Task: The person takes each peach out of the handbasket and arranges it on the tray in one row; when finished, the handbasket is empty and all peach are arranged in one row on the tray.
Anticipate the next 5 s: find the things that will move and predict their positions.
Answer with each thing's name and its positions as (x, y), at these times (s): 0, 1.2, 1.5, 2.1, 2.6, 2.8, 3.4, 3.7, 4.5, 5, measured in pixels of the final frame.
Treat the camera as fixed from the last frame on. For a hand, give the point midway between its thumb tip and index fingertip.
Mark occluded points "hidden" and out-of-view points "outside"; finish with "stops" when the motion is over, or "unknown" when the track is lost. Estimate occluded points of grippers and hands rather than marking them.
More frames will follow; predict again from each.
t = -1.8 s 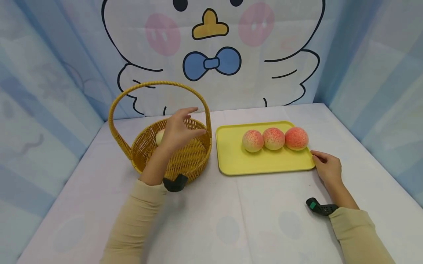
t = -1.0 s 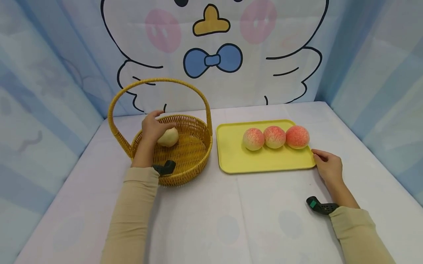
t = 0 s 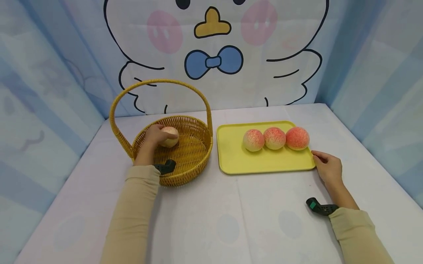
pale peach with pink blush: (168, 136) (176, 123) (180, 121) (214, 131) (234, 145) (237, 148) (238, 156) (238, 158) (235, 154) (234, 147)
left hand: (171, 131) (179, 119) (184, 116) (217, 128) (238, 143) (241, 146) (242, 155) (242, 156) (238, 152) (235, 145)

